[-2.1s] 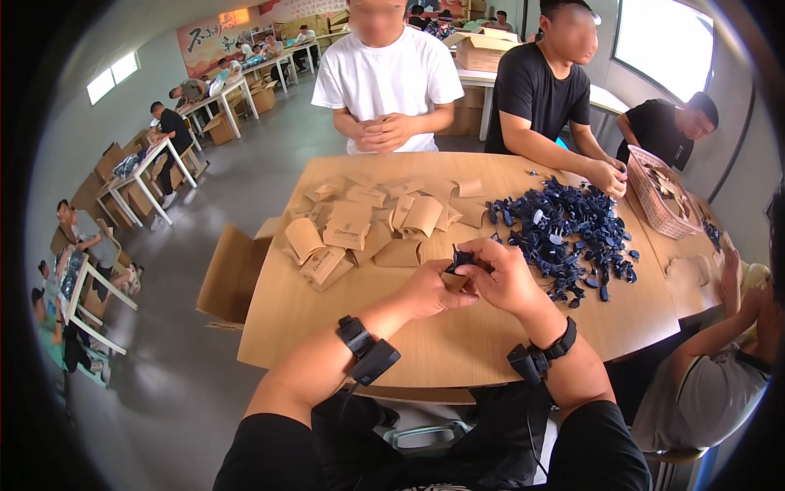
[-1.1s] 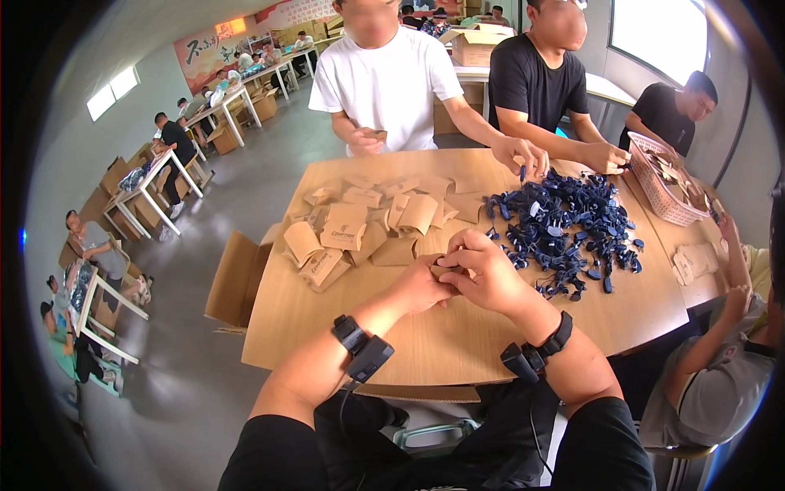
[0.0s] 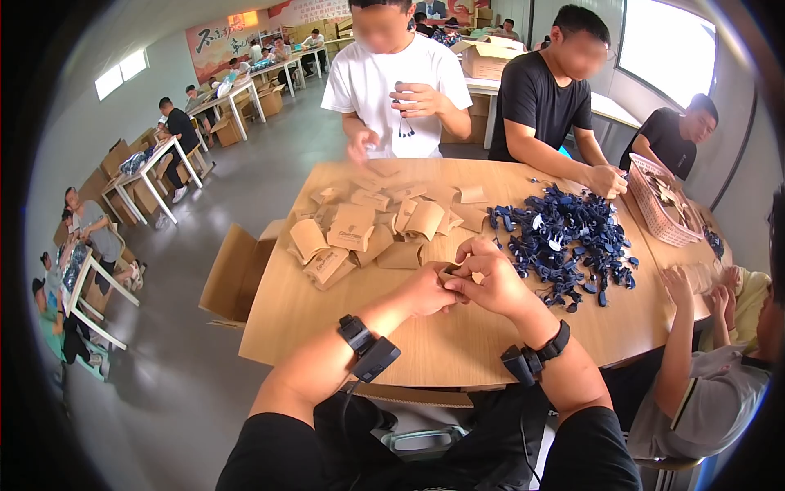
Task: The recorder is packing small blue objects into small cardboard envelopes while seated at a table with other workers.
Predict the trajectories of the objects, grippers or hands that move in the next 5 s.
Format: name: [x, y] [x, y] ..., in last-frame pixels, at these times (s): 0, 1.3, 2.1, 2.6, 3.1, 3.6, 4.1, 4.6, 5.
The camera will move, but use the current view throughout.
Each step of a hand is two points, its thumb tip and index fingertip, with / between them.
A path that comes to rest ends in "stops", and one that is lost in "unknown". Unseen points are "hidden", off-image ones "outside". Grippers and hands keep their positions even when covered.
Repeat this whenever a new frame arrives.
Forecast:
left hand: [466, 296]/[470, 288] [475, 300]/[473, 287] [471, 289]/[474, 288] [474, 289]/[474, 289] [472, 292]/[473, 282] [474, 286]/[475, 285] [474, 287]/[474, 284] [471, 290]/[472, 286] [460, 274]/[471, 273]
right hand: [452, 289]/[456, 279] [456, 296]/[465, 285] [460, 282]/[455, 272] [455, 288]/[455, 276] [461, 283]/[466, 270] [462, 285]/[463, 275] [461, 284]/[463, 275] stops

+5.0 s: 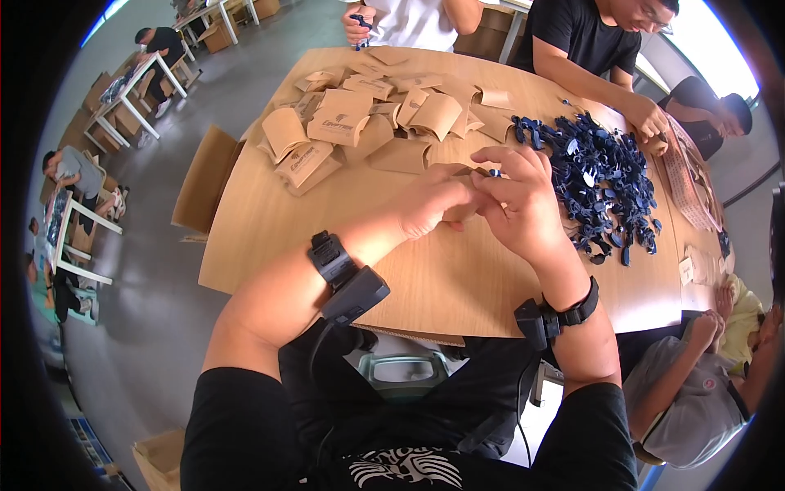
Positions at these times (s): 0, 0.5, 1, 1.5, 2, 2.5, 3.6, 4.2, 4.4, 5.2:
small brown cardboard envelope: [462, 206] [463, 207] [462, 205] [457, 205] [480, 194] [467, 196] [414, 375] hidden hidden hidden
bundled blue earphones: hidden hidden hidden hidden [527, 128] [527, 128] [527, 128] [527, 128] [527, 128] [486, 164]
left hand: [476, 189]/[488, 189] [465, 180]/[491, 187] [461, 184]/[490, 183] [459, 182]/[486, 183] [495, 198]/[491, 160] [491, 217]/[496, 173] [411, 411]/[428, 385] [367, 277]/[376, 272] [407, 319]/[406, 301] [461, 197]/[458, 165]
right hand: [482, 195]/[482, 189] [482, 196]/[490, 195] [481, 194]/[493, 193] [479, 202]/[484, 198] [469, 214]/[469, 162] [465, 222]/[459, 171] [502, 161]/[502, 168] [491, 159]/[500, 164] [494, 170]/[499, 157] [528, 131]/[521, 132]

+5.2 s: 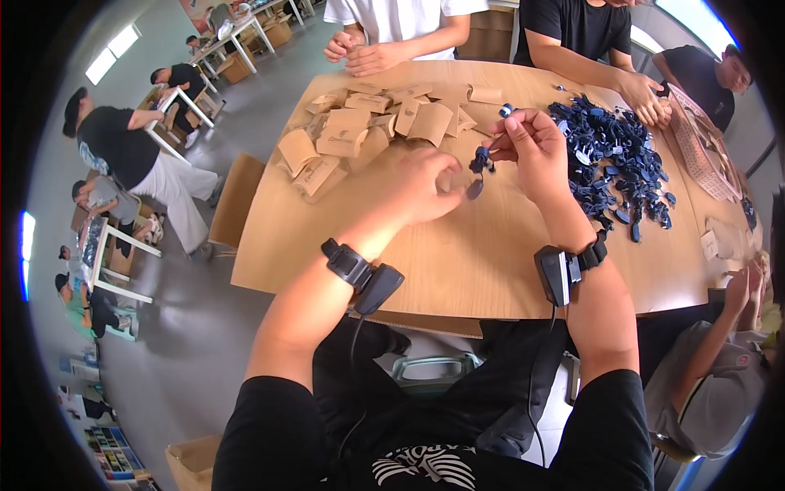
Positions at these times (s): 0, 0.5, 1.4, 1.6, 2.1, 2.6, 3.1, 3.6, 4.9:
bundled blue earphones: [483, 158] [469, 150] [495, 147] [493, 153] [476, 147] [491, 147] [511, 131] [515, 132] [509, 152]
small brown cardboard envelope: [397, 160] [397, 160] [397, 160] [397, 160] [397, 160] [397, 160] [441, 164] [461, 178] [461, 183]
left hand: [460, 191]/[455, 162] [460, 161]/[457, 140] [462, 161]/[468, 152] [466, 171]/[475, 162] [463, 162]/[461, 149] [453, 148]/[458, 153] [438, 178]/[430, 153] [452, 195]/[470, 170] [475, 202]/[466, 182]
right hand: [509, 119]/[504, 122] [464, 165]/[484, 130] [501, 148]/[488, 129] [496, 151]/[486, 128] [475, 162]/[467, 145] [473, 164]/[478, 147] [491, 143]/[498, 116] [494, 147]/[503, 111] [485, 160]/[504, 140]

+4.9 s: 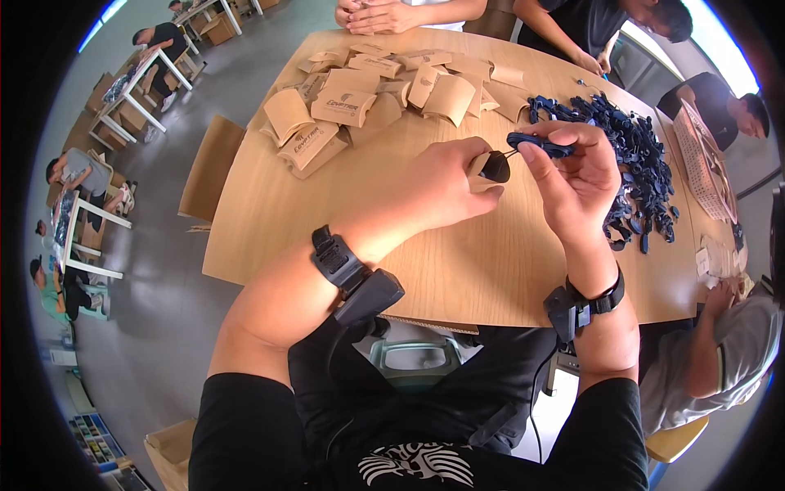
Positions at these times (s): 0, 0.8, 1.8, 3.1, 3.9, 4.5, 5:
bundled blue earphones: [540, 144] [503, 168] [487, 160] hidden hidden hidden hidden
small brown cardboard envelope: [487, 172] [478, 175] [478, 173] [476, 170] [478, 164] [477, 177] [468, 185]
left hand: [496, 194]/[486, 170] [490, 197]/[485, 170] [498, 196]/[501, 176] [489, 197]/[498, 187] [491, 183]/[501, 173] [480, 160]/[501, 166] [471, 153]/[498, 159]
right hand: [525, 152]/[552, 135] [501, 182]/[496, 165] [486, 185]/[487, 172] [485, 183]/[493, 180] [489, 175]/[495, 164] [488, 181]/[497, 170] [483, 183]/[491, 166]

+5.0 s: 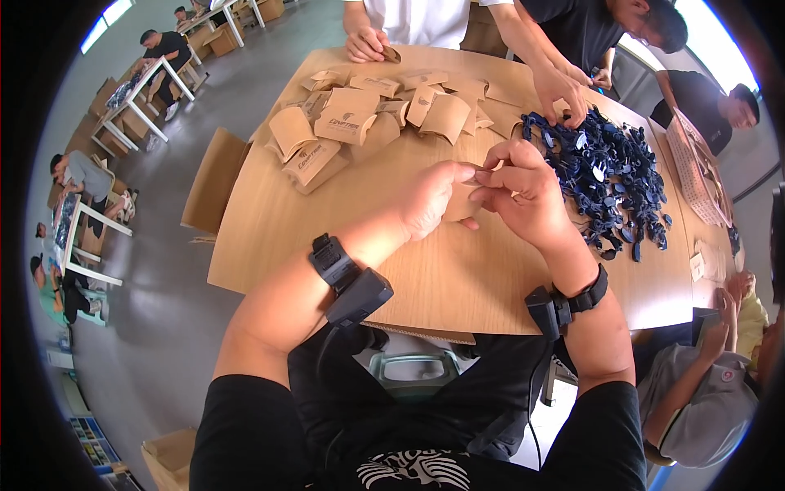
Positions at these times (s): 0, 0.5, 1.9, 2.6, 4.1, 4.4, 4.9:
small brown cardboard envelope: [462, 201] [492, 186] hidden hidden hidden hidden hidden
bundled blue earphones: hidden hidden [542, 127] [542, 127] [506, 213] [502, 207] [488, 134]
small brown cardboard envelope: [445, 117] [445, 117] [445, 117] [445, 117] [475, 132] [481, 149] [464, 134]
left hand: [465, 170]/[491, 175] [492, 184]/[496, 154] [426, 317]/[431, 306] [490, 345]/[506, 331] [477, 146]/[468, 121] [492, 161]/[482, 140] [497, 147]/[485, 126]
right hand: [477, 199]/[484, 183] [475, 205]/[476, 150] [521, 140]/[509, 136] [518, 168]/[517, 157] [520, 199]/[500, 179] [521, 193]/[510, 183] [508, 152]/[501, 144]

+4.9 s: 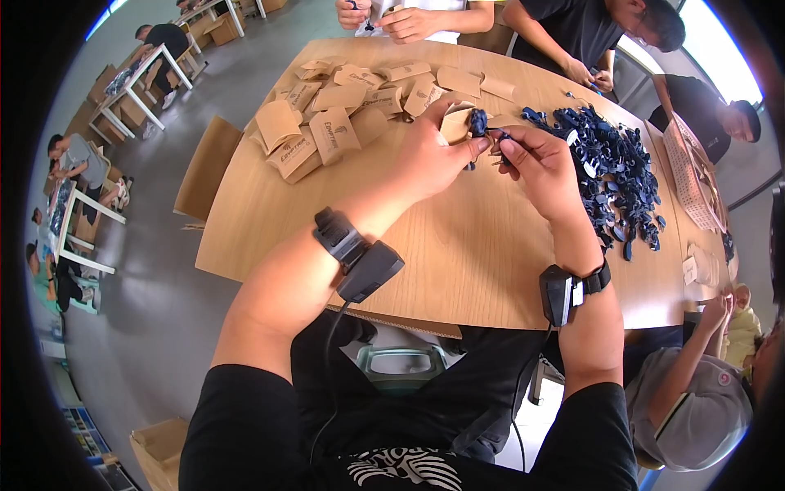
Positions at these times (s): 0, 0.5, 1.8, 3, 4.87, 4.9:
bundled blue earphones: [481, 125] [488, 126] [550, 136] [542, 146] [546, 153] [548, 154]
small brown cardboard envelope: [456, 124] [454, 122] [488, 174] [486, 165] stops
left hand: [489, 138]/[478, 118] [484, 141]/[485, 125] [497, 194]/[488, 175] [504, 193]/[494, 164] [501, 192]/[487, 162] [502, 193]/[488, 162]
right hand: [500, 144]/[493, 135] [496, 143]/[501, 140] [531, 145]/[562, 115] [527, 154]/[548, 130] [526, 146]/[543, 140] [528, 146]/[545, 139]

